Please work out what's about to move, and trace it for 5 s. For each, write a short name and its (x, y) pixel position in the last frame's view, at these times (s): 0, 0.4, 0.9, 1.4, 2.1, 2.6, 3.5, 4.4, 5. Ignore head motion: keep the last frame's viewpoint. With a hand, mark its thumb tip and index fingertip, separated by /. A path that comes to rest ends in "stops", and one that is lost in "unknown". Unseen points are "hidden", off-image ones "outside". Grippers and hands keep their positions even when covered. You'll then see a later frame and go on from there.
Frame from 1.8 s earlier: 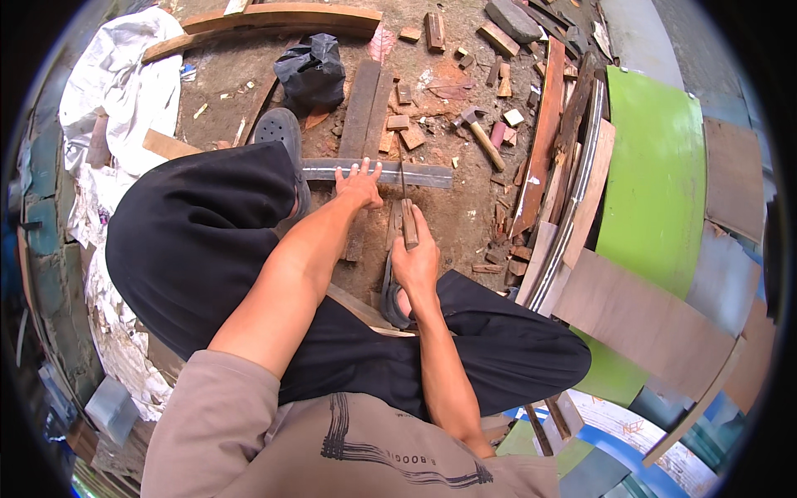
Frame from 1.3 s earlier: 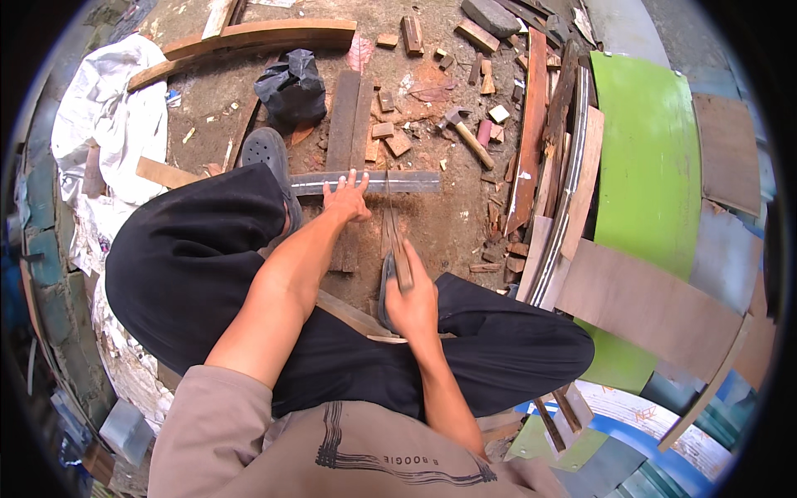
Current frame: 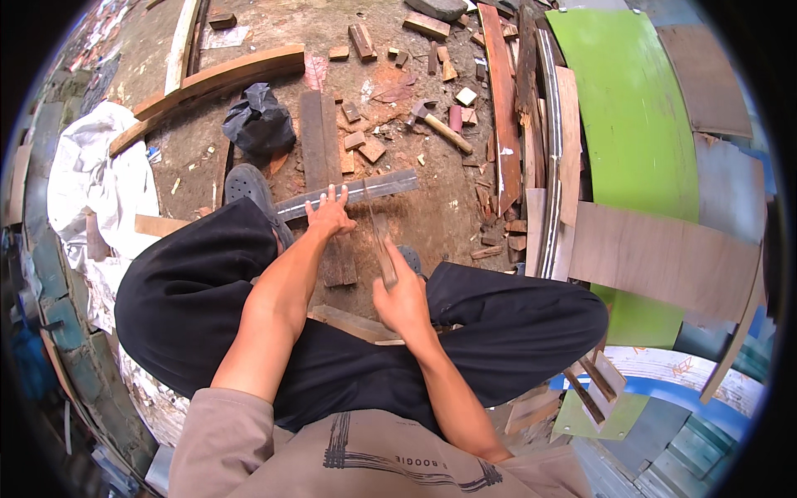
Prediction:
hand saw with wooden handle: (379, 238) (380, 233) (363, 249) (378, 221) (379, 245) (378, 230) (375, 216) (379, 255) (375, 213)
right hand: (379, 274)/(390, 235) (379, 267)/(391, 228) (355, 304)/(365, 261) (380, 256)/(388, 220) (387, 291)/(393, 252) (379, 267)/(388, 230) (381, 258)/(386, 222) (387, 309)/(391, 268) (376, 257)/(388, 222)

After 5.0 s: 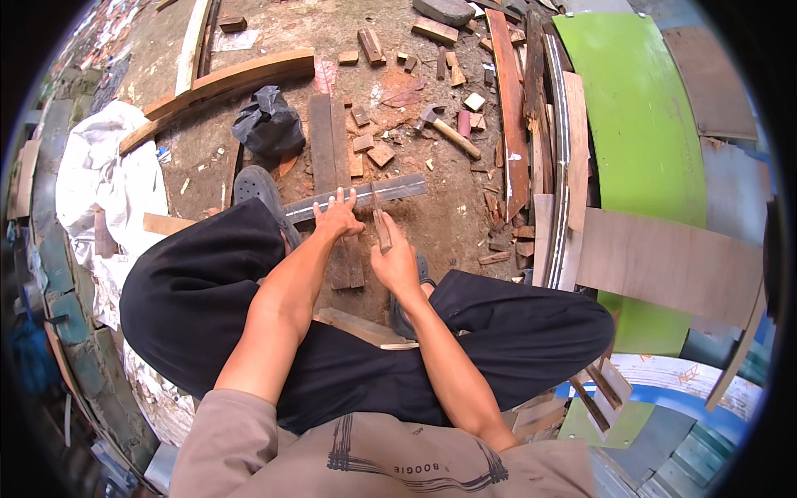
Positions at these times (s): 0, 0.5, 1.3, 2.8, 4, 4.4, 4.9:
hand saw with wooden handle: (377, 214) (385, 257) (388, 266) (440, 267) (372, 236) (376, 250) (378, 245)
left hand: (361, 229)/(353, 190) (355, 227)/(345, 190) (356, 227)/(344, 188) (386, 253)/(395, 231) (341, 210)/(353, 188) (340, 229)/(357, 202) (344, 235)/(357, 197)
right hand: (379, 258)/(391, 223) (388, 300)/(393, 260) (389, 313)/(400, 269) (449, 324)/(463, 293) (373, 261)/(384, 235) (375, 284)/(386, 260) (373, 273)/(385, 246)

